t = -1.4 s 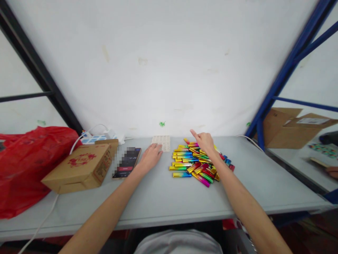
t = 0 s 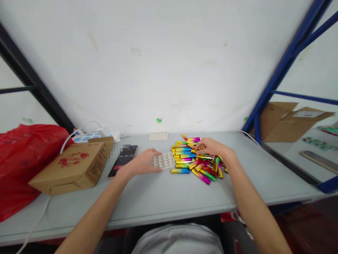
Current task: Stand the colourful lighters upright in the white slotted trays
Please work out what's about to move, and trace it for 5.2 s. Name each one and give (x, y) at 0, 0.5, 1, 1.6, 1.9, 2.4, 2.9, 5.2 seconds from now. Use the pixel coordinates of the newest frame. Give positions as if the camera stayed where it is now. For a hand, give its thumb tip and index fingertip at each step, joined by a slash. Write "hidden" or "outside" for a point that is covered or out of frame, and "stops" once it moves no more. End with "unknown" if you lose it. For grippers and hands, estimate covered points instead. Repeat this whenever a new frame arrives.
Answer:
white slotted tray: (164, 161) (167, 158) (173, 156) (171, 161) (170, 162) (170, 162) (169, 162) (172, 160)
green and gold lighter: hidden (194, 135) (186, 139) (174, 144) (172, 147) (168, 146) (164, 149) (162, 151)
left hand: (161, 170)/(162, 156) (166, 167)/(167, 155) (173, 166)/(171, 148) (167, 172)/(163, 158) stops
right hand: (197, 154)/(196, 153) (192, 137)/(190, 137) unknown

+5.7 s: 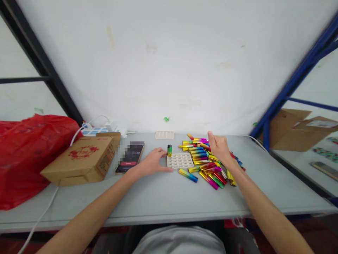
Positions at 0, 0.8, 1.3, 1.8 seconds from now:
right hand: (208, 133)/(213, 148) (206, 137)/(208, 149) (203, 139)/(209, 150) (202, 156)/(200, 153)

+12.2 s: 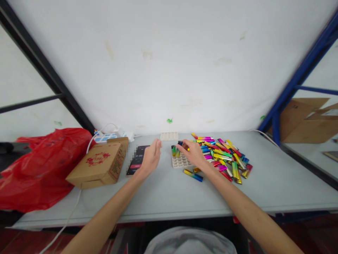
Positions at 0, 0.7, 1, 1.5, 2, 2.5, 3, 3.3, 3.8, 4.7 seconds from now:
dark blue and gold lighter: (178, 149) (174, 151) stops
light blue and gold lighter: (193, 175) (193, 175) (193, 175) (193, 174) (193, 164) (188, 139) (187, 143) (188, 147) (186, 147) (176, 154)
left hand: (163, 140)/(162, 149) (175, 168)/(174, 150) (178, 169)/(174, 150) (177, 168)/(175, 153) (177, 167)/(174, 151) (177, 167)/(174, 145) stops
right hand: (176, 145)/(181, 150) (172, 154)/(175, 154) (186, 140)/(187, 146) (194, 179)/(193, 175) (195, 165)/(190, 164) (188, 133)/(185, 132) (182, 137)/(184, 147) (181, 143)/(187, 152) (180, 145)/(184, 151) (170, 157)/(177, 156)

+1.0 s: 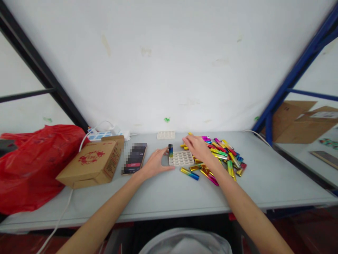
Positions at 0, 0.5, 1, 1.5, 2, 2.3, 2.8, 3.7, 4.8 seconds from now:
white slotted tray: (181, 159) (181, 157) (180, 157) (181, 158) (181, 160) (180, 160) (180, 161) (175, 164) (182, 160)
light blue and gold lighter: (190, 174) (189, 173) (189, 162) (185, 139) (184, 143) (185, 147) (183, 148) (172, 156) (167, 159)
right hand: (183, 139)/(184, 145) (190, 177)/(190, 173) (192, 164)/(187, 163) (185, 132)/(182, 131) (179, 136)/(181, 146) (178, 142)/(184, 151) (177, 144)/(181, 150) (167, 156)/(174, 155) (197, 144)/(194, 143)

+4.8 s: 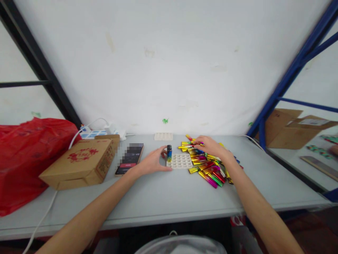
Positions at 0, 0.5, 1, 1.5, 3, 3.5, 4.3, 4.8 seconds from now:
white slotted tray: (180, 162) (180, 161) (180, 162) (177, 160) (172, 163) (179, 159) stops
silver and gold lighter: hidden (187, 143) (188, 135) (183, 143) (168, 155) stops
red and gold lighter: (189, 138) (189, 138) (189, 138) (189, 138) (189, 138) (189, 136) (189, 130) (187, 139)
right hand: (194, 146)/(191, 145) (190, 147)/(187, 146) (189, 131)/(188, 130) (177, 141)/(184, 152) (165, 160)/(171, 159) (188, 138)/(190, 136) (187, 131)/(187, 129) (186, 133)/(183, 137)

